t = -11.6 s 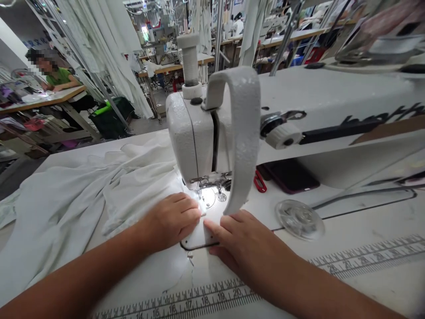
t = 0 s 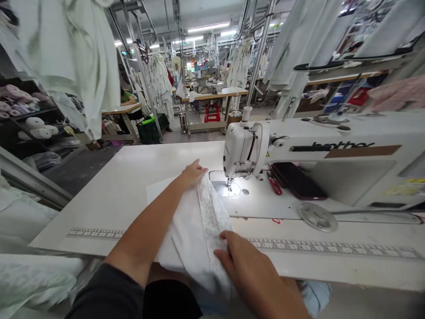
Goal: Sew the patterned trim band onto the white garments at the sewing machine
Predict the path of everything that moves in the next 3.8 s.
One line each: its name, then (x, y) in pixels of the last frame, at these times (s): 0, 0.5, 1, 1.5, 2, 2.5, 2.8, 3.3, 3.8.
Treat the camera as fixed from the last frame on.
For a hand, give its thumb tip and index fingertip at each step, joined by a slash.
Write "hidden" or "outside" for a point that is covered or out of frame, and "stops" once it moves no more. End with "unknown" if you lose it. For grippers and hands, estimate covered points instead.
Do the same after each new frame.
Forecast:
white garment with patterned trim: (196, 235) (179, 276) (215, 260) (212, 248) (213, 246) (214, 245) (220, 252) (221, 245) (223, 243)
left hand: (206, 169)/(203, 162) (151, 184)/(154, 180) (223, 213)/(224, 211) (228, 214)/(223, 216) (224, 201)/(224, 206) (229, 195)/(228, 197) (227, 208)/(232, 207) (226, 194)/(229, 197) (224, 196)/(227, 203)

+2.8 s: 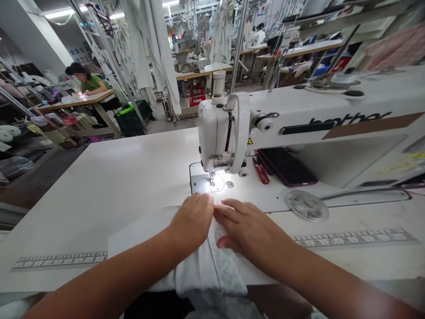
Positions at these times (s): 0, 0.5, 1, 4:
white garment with patterned trim: (199, 266) (202, 256) (204, 253) outside
left hand: (207, 210)/(213, 206) (207, 192)/(211, 194) (204, 194)/(209, 201) outside
right hand: (216, 240)/(211, 213) (212, 220)/(212, 200) (215, 217)/(213, 198) unknown

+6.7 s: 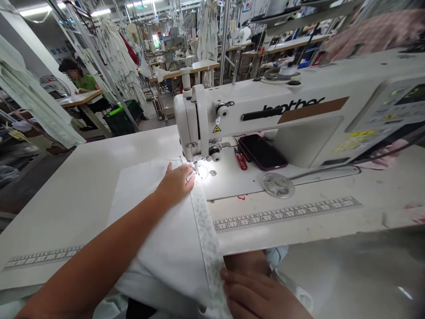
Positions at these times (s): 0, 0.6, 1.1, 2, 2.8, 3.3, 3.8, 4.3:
white garment with patterned trim: (179, 244) (182, 260) (179, 263) (179, 259) (172, 214) (180, 229) (175, 272) (174, 249)
left hand: (193, 178)/(195, 175) (201, 221)/(197, 193) (206, 216)/(207, 200) (204, 215)/(208, 206) (190, 169)/(187, 174) (186, 201)/(187, 205) (194, 209)/(198, 214) (198, 197)/(192, 192)
right hand: (238, 301)/(225, 298) (230, 276)/(217, 276) (217, 286)/(213, 286) (228, 264)/(212, 260) (203, 205)/(202, 201) (207, 239)/(202, 226) (201, 291)/(192, 299) (195, 299)/(198, 313)

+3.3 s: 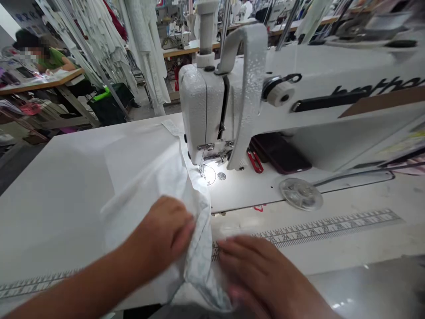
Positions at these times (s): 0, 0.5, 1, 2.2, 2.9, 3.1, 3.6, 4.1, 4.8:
white garment with patterned trim: (186, 257) outside (179, 291) (169, 266) (170, 266) (172, 269) (168, 274) (177, 245) (175, 257)
left hand: (191, 217)/(193, 220) (207, 236)/(208, 237) (208, 213)/(197, 201) outside/(196, 301) outside/(193, 314) (195, 306)/(190, 308) outside outside/(196, 313) outside
right hand: (225, 279)/(214, 252) outside outside (222, 318)/(202, 289) (220, 297)/(193, 276) (211, 313)/(185, 283) outside/(182, 314) outside outside

